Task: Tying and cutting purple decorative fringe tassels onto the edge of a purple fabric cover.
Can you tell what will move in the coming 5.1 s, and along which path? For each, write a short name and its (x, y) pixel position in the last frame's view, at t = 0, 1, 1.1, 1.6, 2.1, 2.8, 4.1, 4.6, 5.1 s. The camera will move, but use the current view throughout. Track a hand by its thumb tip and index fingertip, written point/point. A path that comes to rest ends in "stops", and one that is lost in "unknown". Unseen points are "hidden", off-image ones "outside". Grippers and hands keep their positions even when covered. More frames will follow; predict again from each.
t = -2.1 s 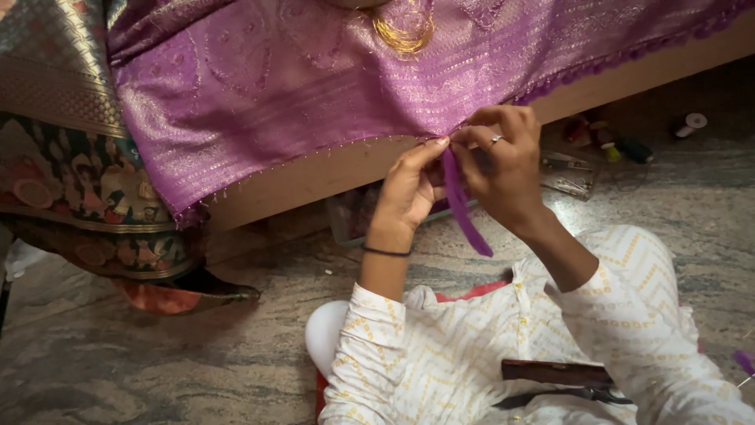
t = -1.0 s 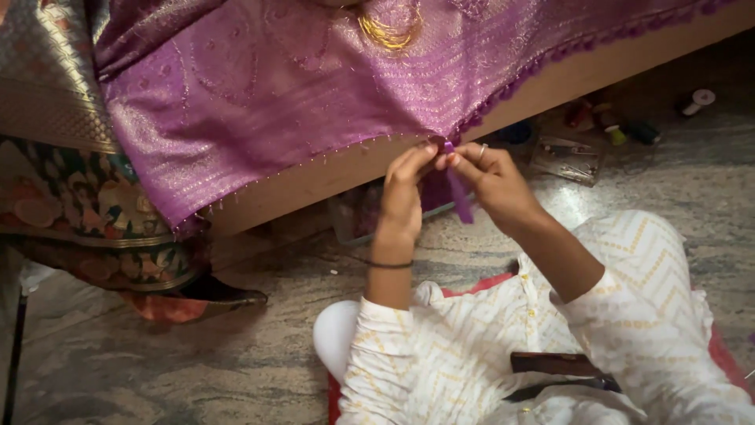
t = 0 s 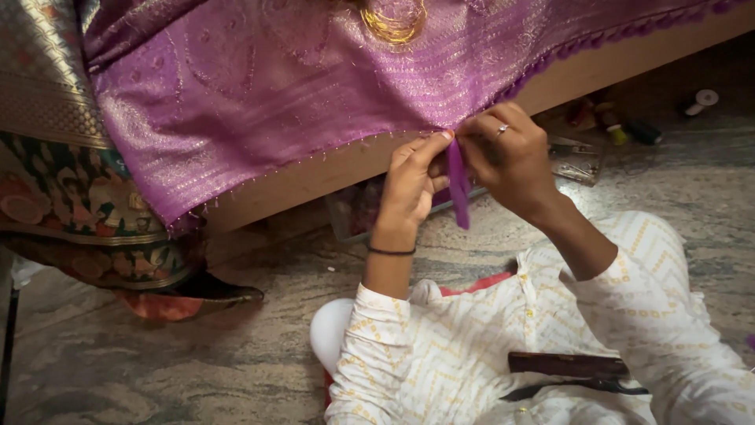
purple tassel thread bundle: (458, 182) (455, 177) (458, 171) (467, 176) (450, 166) (455, 170) (455, 175) (459, 167) (460, 182)
brown comb: (566, 365) (566, 365) (566, 365) (566, 365) (585, 278) (612, 155) (530, 143) (562, 169) (566, 184)
left hand: (441, 136)/(452, 140) (433, 149)/(441, 137) (440, 139)/(453, 142) (449, 137)/(459, 135) (438, 138)/(454, 135) (439, 136)/(455, 135) (445, 137)/(459, 133) (452, 140)/(465, 138) (454, 142)/(470, 137)
right hand: (464, 138)/(465, 129) (457, 147)/(446, 155) (460, 150)/(449, 158) (527, 268)/(532, 269) (552, 222)/(532, 216) (566, 181)/(557, 168) (511, 145)/(494, 127) (517, 151)/(500, 142) (517, 181)/(497, 169)

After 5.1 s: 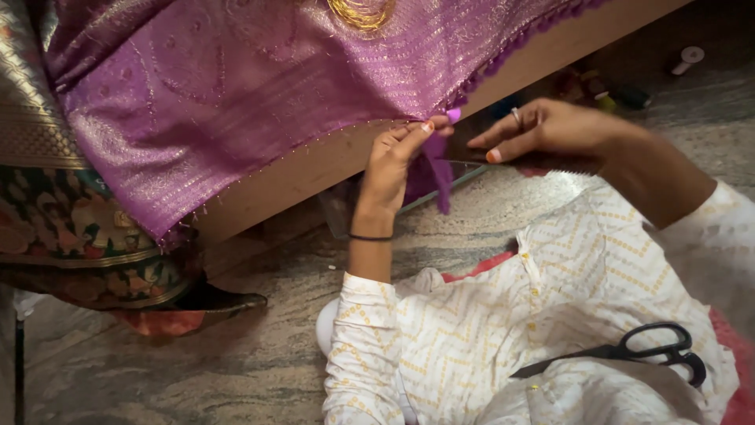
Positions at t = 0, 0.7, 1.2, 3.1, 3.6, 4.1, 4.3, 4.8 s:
purple tassel thread bundle: (438, 168) (424, 142) (435, 168) (416, 159) (416, 165) (411, 165) stops
brown comb: (525, 161) (504, 295) stops
thin gold thread strand: hidden hidden hidden hidden hidden hidden (546, 205) (490, 125)
left hand: (427, 128)/(443, 121) (429, 147)/(424, 140) (417, 136)/(429, 130) (406, 133)/(415, 135) (405, 133)/(412, 136) (401, 134)/(409, 137) stops
right hand: (494, 161)/(474, 150) (428, 129)/(416, 128) (426, 144)/(418, 156) unknown

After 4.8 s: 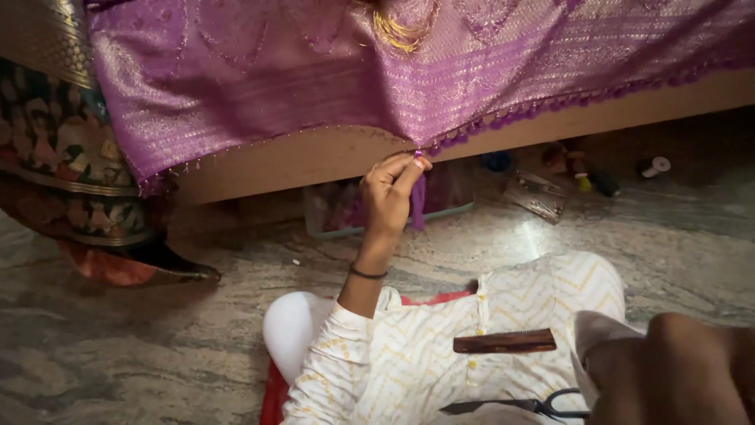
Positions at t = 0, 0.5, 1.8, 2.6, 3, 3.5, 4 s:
purple tassel thread bundle: (419, 196) (417, 193) hidden (409, 158) (411, 158) (418, 173) (426, 187)
thin gold thread strand: (517, 182) (492, 136) hidden (433, 164) hidden hidden hidden
right hand: outside/(636, 418) (430, 164)/(431, 157) (399, 155)/(395, 144) (452, 174)/(444, 162) (443, 163)/(424, 149) (391, 140)/(394, 137) (430, 166)/(424, 155)

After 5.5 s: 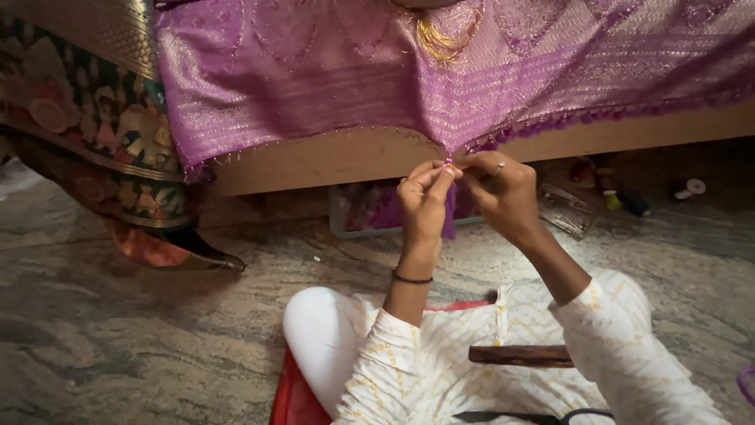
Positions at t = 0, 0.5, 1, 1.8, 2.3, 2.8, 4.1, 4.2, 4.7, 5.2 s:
purple tassel thread bundle: (451, 207) (445, 165) (453, 157) (456, 193) (454, 188) (456, 203) (460, 201) (460, 198) (464, 197) (462, 205)
left hand: (450, 170)/(460, 173) (446, 168)/(451, 168) (455, 158)/(450, 160) (461, 161)/(455, 168) (468, 176)/(461, 167) (456, 159)/(452, 161) (458, 158)/(460, 154) (451, 151)/(452, 149) (463, 166)/(463, 168) (467, 178)/(467, 176)
right hand: (462, 175)/(459, 161) (470, 176)/(467, 166) (476, 154)/(473, 145) (470, 149)/(465, 153) (467, 155)/(463, 157) (472, 168)/(471, 166) (481, 165)/(479, 164) (484, 165)/(484, 167) (479, 177)/(482, 175) (489, 168)/(489, 165)

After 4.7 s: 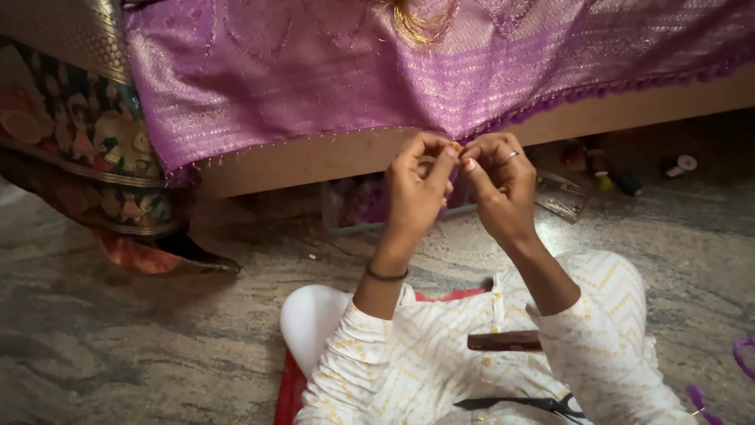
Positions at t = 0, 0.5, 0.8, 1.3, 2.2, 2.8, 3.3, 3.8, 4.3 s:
purple tassel thread bundle: (454, 179) (453, 188) (452, 181) (452, 181) (463, 178) (463, 176) (462, 184) (465, 170) (470, 190)
thin gold thread strand: (456, 148) (462, 153) (460, 148) (455, 145) (438, 145) (437, 154) (436, 149) (460, 125) hidden
left hand: (452, 148)/(453, 150) (456, 159)/(456, 158) (439, 137)/(437, 138) (433, 134)/(425, 144) (453, 137)/(454, 133) (452, 139)/(448, 140) (453, 138)/(454, 136) (442, 132)/(440, 134) (466, 125)/(482, 147)
right hand: (469, 158)/(471, 156) (480, 149)/(480, 146) (477, 160)/(480, 157) (476, 153)/(481, 150) (471, 137)/(473, 126) (467, 138)/(471, 130) (465, 152)/(466, 140) (492, 132)/(493, 129) (494, 123)/(496, 117)

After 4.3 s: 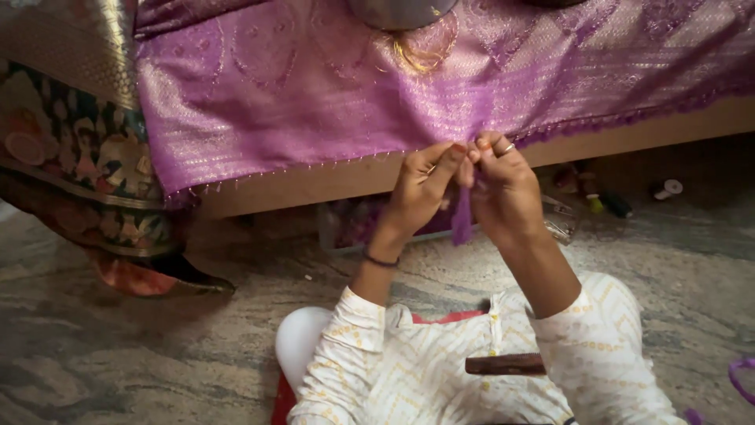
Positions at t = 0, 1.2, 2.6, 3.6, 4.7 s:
purple tassel thread bundle: (462, 210) (447, 189) (436, 205) (440, 190) (421, 209)
black-handled scissors: hidden outside (530, 247) (560, 252) (558, 214)
thin gold thread strand: hidden (449, 169) (426, 163) hidden hidden
left hand: (457, 150)/(473, 170) (459, 173)/(437, 170) (416, 170)/(418, 173) (436, 160)/(439, 154) (426, 168)/(438, 170)
right hand: (483, 148)/(485, 142) outside (539, 285)/(545, 302) (559, 279)/(573, 309) (557, 265)/(591, 250)

